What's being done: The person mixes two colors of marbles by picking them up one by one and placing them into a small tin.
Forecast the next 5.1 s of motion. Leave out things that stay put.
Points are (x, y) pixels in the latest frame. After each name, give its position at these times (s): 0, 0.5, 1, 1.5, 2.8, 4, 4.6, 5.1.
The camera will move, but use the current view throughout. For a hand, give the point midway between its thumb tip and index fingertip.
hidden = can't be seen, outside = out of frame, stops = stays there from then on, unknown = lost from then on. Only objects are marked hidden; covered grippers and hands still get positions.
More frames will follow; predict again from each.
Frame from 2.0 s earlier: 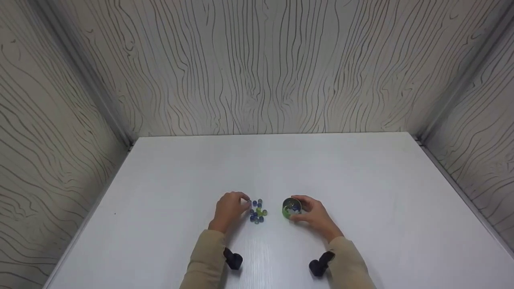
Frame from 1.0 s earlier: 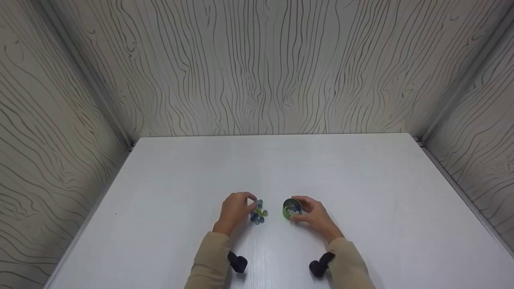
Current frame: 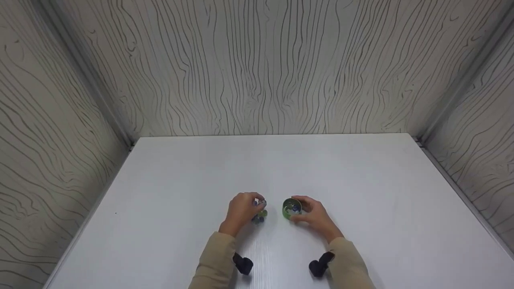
blue glass marble: (264, 202) (268, 204) (271, 204) (275, 204) (284, 205) (287, 206) hidden hidden
left hand: (271, 209) (275, 210) (278, 210) (281, 209) (289, 211) (293, 212) (291, 212) (285, 209)

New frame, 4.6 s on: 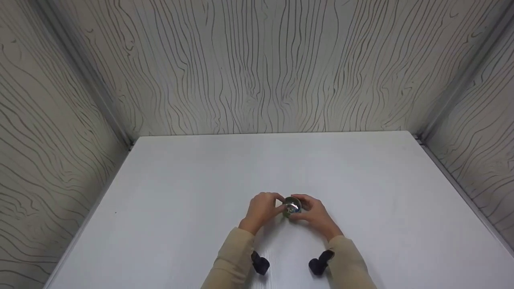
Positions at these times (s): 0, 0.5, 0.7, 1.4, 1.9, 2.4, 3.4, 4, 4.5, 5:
left hand: (291, 210) (285, 208) (284, 208) (276, 207) (270, 205) (263, 206) stops

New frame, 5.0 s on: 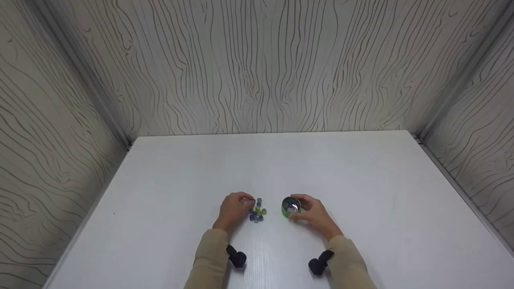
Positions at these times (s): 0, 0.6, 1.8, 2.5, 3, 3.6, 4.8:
blue glass marble: (253, 201) (253, 201) (262, 198) (269, 198) (273, 199) (278, 200) (284, 203)
left hand: (260, 207) (259, 206) (269, 205) (276, 206) (280, 205) (285, 206) (290, 208)

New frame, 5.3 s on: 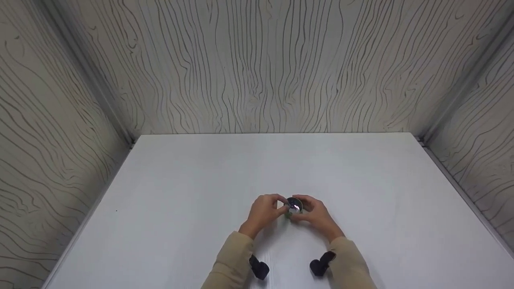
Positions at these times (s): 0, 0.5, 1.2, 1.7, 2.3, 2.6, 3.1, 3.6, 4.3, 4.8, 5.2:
left hand: (293, 212) (294, 213) (296, 214) (292, 212) (284, 210) (281, 209) (276, 206) (268, 206) (262, 209) (259, 211) (258, 214)

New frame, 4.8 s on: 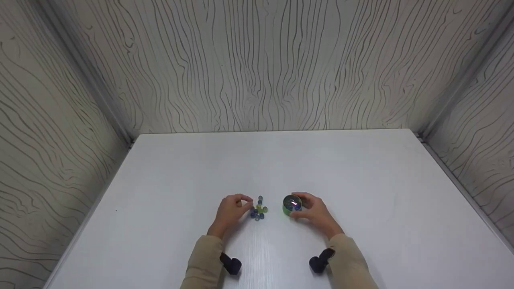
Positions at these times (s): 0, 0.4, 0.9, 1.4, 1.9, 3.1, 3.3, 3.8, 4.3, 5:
green glass marble: (252, 209) (252, 209) (252, 208) (252, 207) (251, 206) (256, 203) (259, 202) (267, 202) (276, 202) (283, 202)
left hand: (258, 209) (258, 212) (259, 213) (259, 214) (258, 213) (263, 210) (265, 210) (274, 209) (282, 208) (290, 208)

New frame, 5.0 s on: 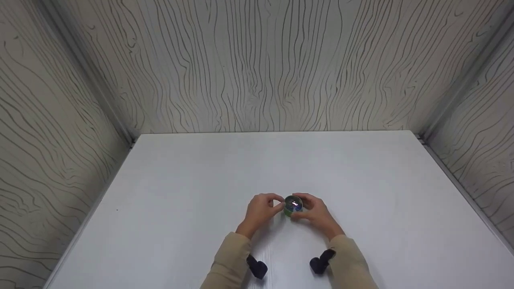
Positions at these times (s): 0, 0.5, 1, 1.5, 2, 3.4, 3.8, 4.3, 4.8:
left hand: (290, 209) (294, 209) (296, 210) (294, 209) (293, 209) (279, 206) (274, 207) (269, 206) (265, 211)

